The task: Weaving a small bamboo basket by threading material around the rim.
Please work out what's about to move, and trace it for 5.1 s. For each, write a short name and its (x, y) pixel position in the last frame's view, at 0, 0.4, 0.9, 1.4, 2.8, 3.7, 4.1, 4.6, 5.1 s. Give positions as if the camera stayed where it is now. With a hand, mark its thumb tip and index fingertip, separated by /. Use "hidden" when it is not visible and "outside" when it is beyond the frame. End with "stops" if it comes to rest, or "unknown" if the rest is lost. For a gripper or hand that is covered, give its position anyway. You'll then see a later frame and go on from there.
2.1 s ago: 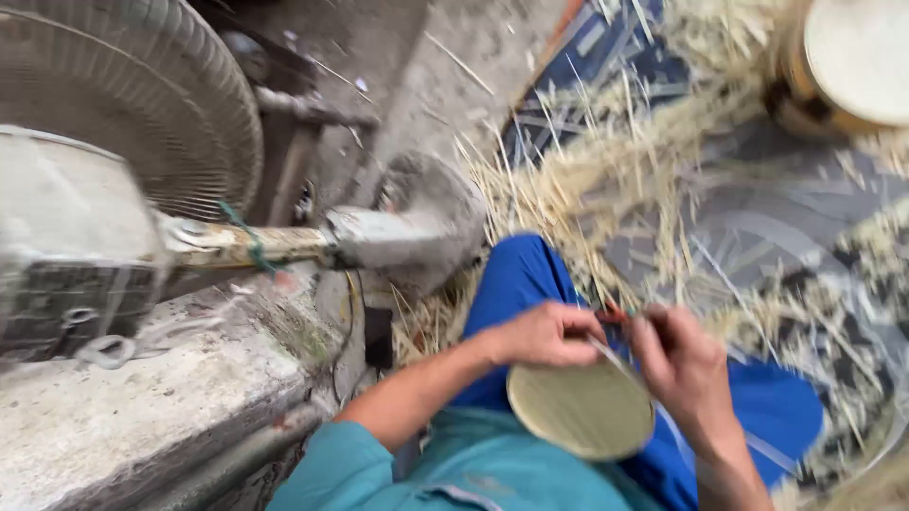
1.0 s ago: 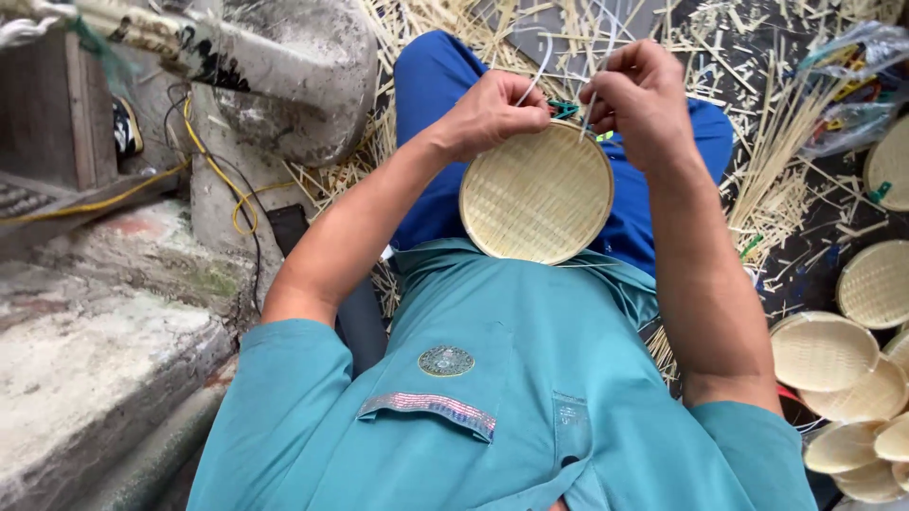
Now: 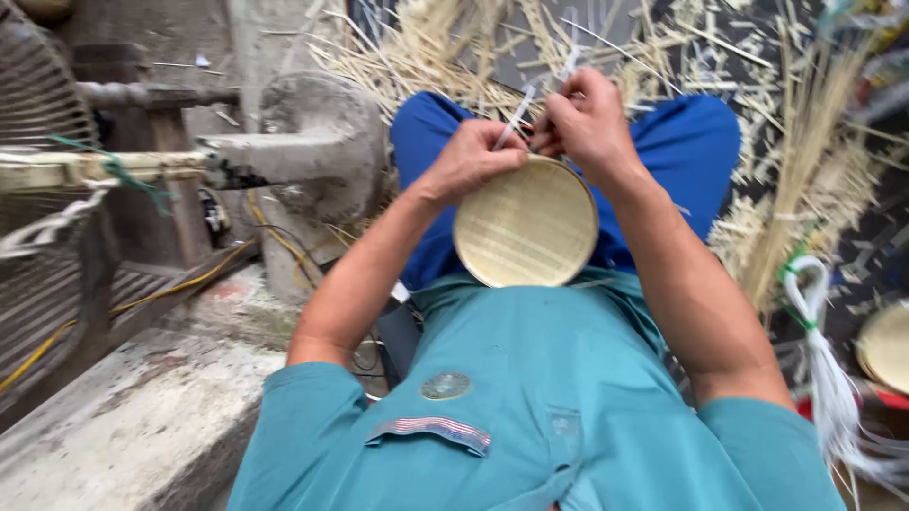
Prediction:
small round woven bamboo basket: (525, 221) (532, 239) (536, 237) (535, 235) (513, 210) (468, 181) (388, 117) (501, 231) (512, 237)
thin white binding strip: (517, 114) (523, 131) (527, 136) (528, 135) (460, 115) (557, 270) (476, 205) (506, 178) (514, 178)
left hand: (523, 160)/(526, 161) (529, 176)/(532, 177) (533, 178)/(537, 179) (530, 177)/(531, 178) (458, 153)/(460, 145) (427, 125)/(425, 117) (325, 82)/(318, 71) (497, 185)/(503, 164) (514, 197)/(523, 170)
right hand: (551, 101)/(557, 101) (547, 122)/(552, 125) (546, 129)/(546, 137) (536, 153)/(541, 163) (597, 433)/(506, 437) (775, 459)/(727, 425) unknown

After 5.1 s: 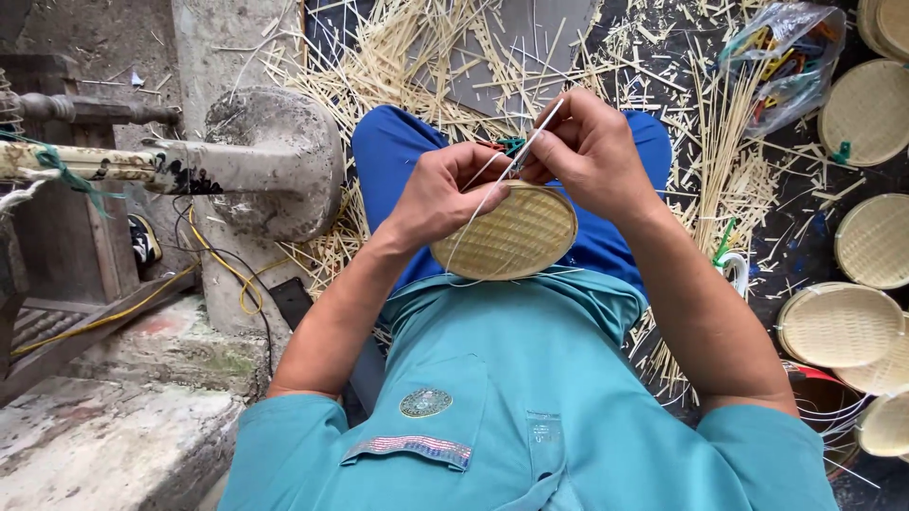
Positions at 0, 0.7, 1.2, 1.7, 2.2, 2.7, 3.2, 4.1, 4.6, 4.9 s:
small round woven bamboo basket: (504, 230) (510, 233) (510, 233) (510, 233) (512, 229) (490, 196) (487, 197) (477, 234) stops
thin white binding strip: (504, 173) (516, 179) (514, 179) (513, 174) (483, 178) (457, 210) (432, 155) (555, 156) (434, 211) (436, 220)
small metal awl: (518, 162) (524, 166) (522, 166) (522, 168) (498, 169) (479, 169) (491, 198) hidden hidden (496, 180)
left hand: (505, 191)/(511, 167) (510, 193)/(516, 172) (509, 194)/(515, 165) (511, 196)/(515, 171) (505, 190)/(508, 179) (465, 150)/(466, 141) (444, 144)/(445, 135) (486, 180)/(466, 123) (475, 156)/(477, 148) (478, 161)/(474, 148)
right hand: (534, 134)/(540, 132) (537, 142)/(540, 140) (543, 133)/(544, 132) (540, 136)/(541, 137) (525, 147)/(528, 144) (498, 185)/(489, 171) (503, 214)/(506, 204) (480, 171)/(475, 162) (488, 182)/(495, 152) (499, 192)/(508, 186)

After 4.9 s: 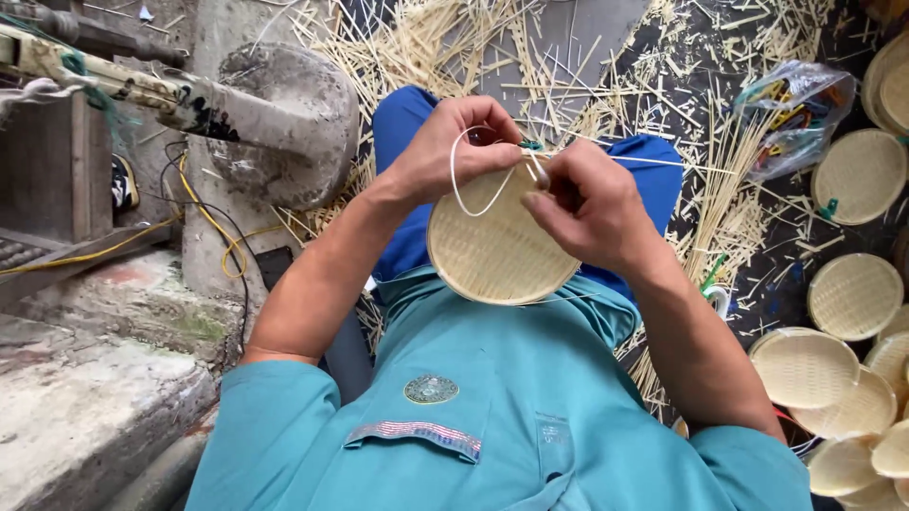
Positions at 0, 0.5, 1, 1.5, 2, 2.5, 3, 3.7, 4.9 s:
small round woven bamboo basket: (504, 230) (512, 231) (514, 233) (518, 235) (524, 234) (535, 233) (512, 233) (515, 226) (534, 242)
thin white binding strip: (463, 206) (466, 209) (486, 218) (498, 227) (503, 234) (500, 223) (492, 214) (550, 197) (488, 235)
small metal awl: (537, 173) (551, 177) hidden hidden hidden hidden hidden (531, 264) hidden
left hand: (517, 153)/(514, 140) (522, 157)/(523, 155) (526, 161)/(524, 158) (523, 171)/(529, 154) (531, 168)/(539, 156) (538, 172)/(552, 152) (526, 162)/(536, 149) (523, 159)/(535, 144) (556, 188)/(533, 177)
right hand: (537, 186)/(548, 181) (569, 166)/(572, 186) (545, 168)/(543, 163) (546, 162)/(544, 165) (569, 184)/(564, 159) (550, 135)/(562, 133) (526, 201)/(518, 189) (569, 265)/(558, 281) (597, 212)/(606, 203)

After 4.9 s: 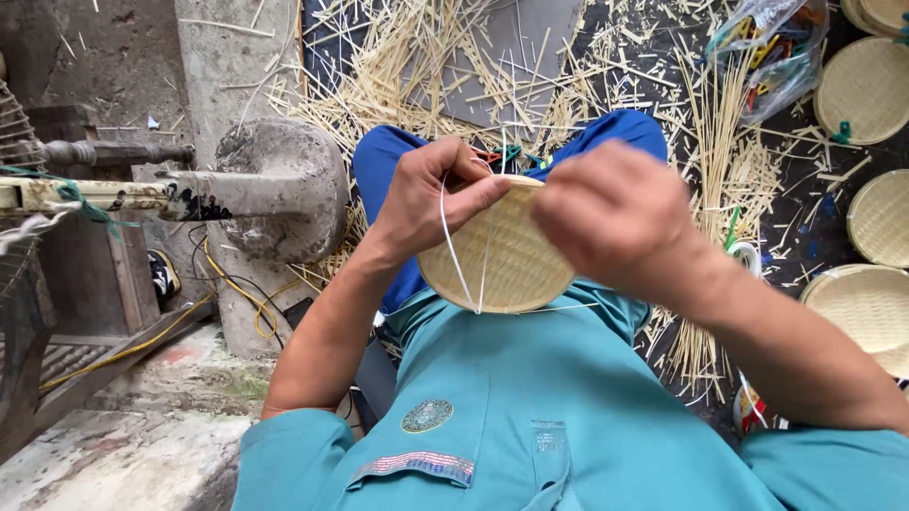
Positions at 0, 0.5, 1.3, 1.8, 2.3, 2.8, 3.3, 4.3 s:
small round woven bamboo basket: (497, 244) (481, 233) (539, 179) (546, 176) (545, 171) (553, 194) (552, 177) (511, 219)
thin white binding strip: (452, 248) (437, 237) (491, 261) (513, 290) (517, 254) (575, 266) (538, 243) (494, 238)
left hand: (503, 188)/(480, 183) (481, 165)/(471, 159) (522, 206)/(505, 187) (525, 208)/(513, 185) (535, 199)/(525, 177) (588, 217)/(580, 206) (555, 196)/(542, 189) (517, 180)/(514, 153)
right hand: (535, 204)/(540, 193) (498, 211)/(484, 189) (525, 206)/(521, 193) (541, 196)/(534, 185) (552, 197)/(553, 180) (598, 198)/(619, 202) (572, 185)/(583, 184) (536, 155)/(538, 146)

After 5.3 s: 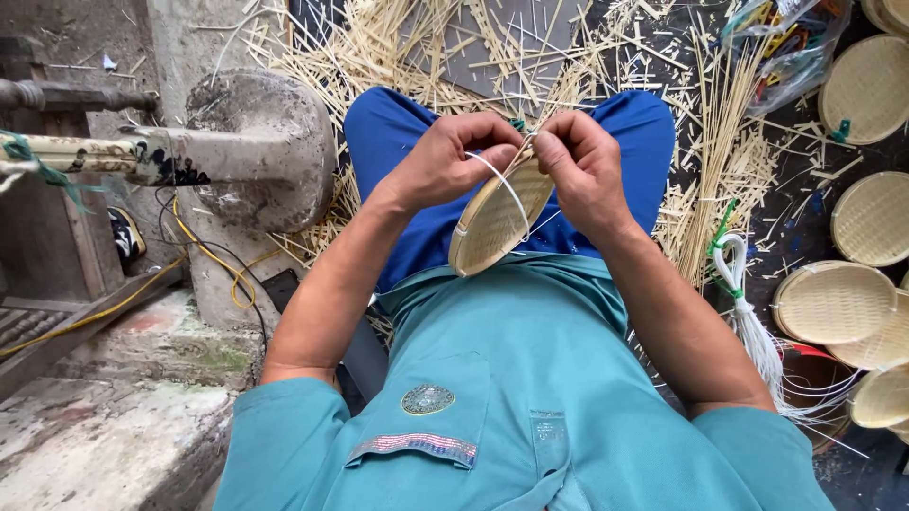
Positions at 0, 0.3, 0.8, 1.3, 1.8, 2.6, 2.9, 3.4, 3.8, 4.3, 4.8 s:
small round woven bamboo basket: (501, 213) (495, 212) (495, 213) (499, 206) (504, 224) (493, 227) (489, 229) (494, 228) (493, 230) (499, 241) (492, 231)
thin white binding strip: (507, 185) (506, 175) (507, 175) (484, 215) (486, 233) (478, 219) (480, 208) (478, 239) (485, 233) (483, 235) (475, 205)
left hand: (510, 150)/(517, 146) (507, 141)/(503, 132) (499, 138)/(503, 123) (490, 167)/(493, 149) (471, 157)/(494, 143) (467, 160)/(482, 156) (475, 161)/(482, 157) (475, 174)/(487, 152) (479, 171)/(490, 156) (479, 179)/(493, 162) (478, 151)/(499, 126)
right hand: (542, 135)/(541, 141) (514, 162)/(515, 148) (508, 170)/(517, 165) (518, 145)/(528, 143) (559, 116)/(565, 108) (524, 151)/(509, 144) (513, 157)/(506, 153) (514, 148)/(510, 150) (513, 166)/(508, 148) (496, 136)/(510, 138) (492, 98)/(506, 104)

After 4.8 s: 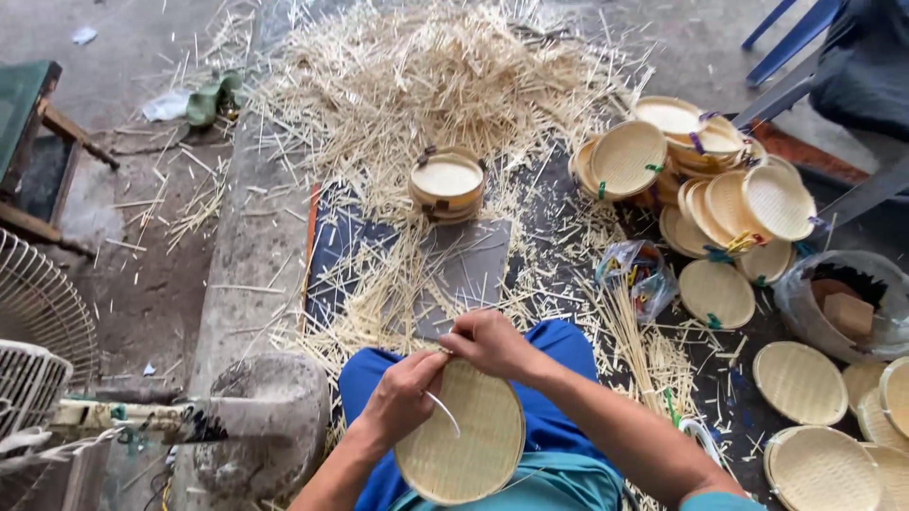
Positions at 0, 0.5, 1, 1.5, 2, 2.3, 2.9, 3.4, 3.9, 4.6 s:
small round woven bamboo basket: (460, 429) (449, 430) (446, 415) (455, 435) (453, 440) (451, 418) (435, 407) (446, 400) (448, 398) (454, 381)
thin white binding strip: (446, 413) (437, 394) (434, 373) (454, 366) (463, 405) (446, 395) (439, 389) (431, 388) (431, 386) (420, 368)
left hand: (441, 373)/(450, 353) (436, 364)/(445, 352) (431, 360)/(442, 345) (449, 369)/(452, 354) (441, 365)/(446, 354) (440, 365)/(445, 353) (432, 362)/(436, 352) (430, 361)/(432, 350) stops
right hand: (445, 340)/(456, 343) (452, 383)/(447, 380) (442, 417)/(450, 423) (459, 388)/(450, 400) (455, 378)/(455, 368) (448, 385)/(443, 376) (448, 415)/(433, 410) (438, 415)/(436, 407) (430, 426)/(423, 418) unknown

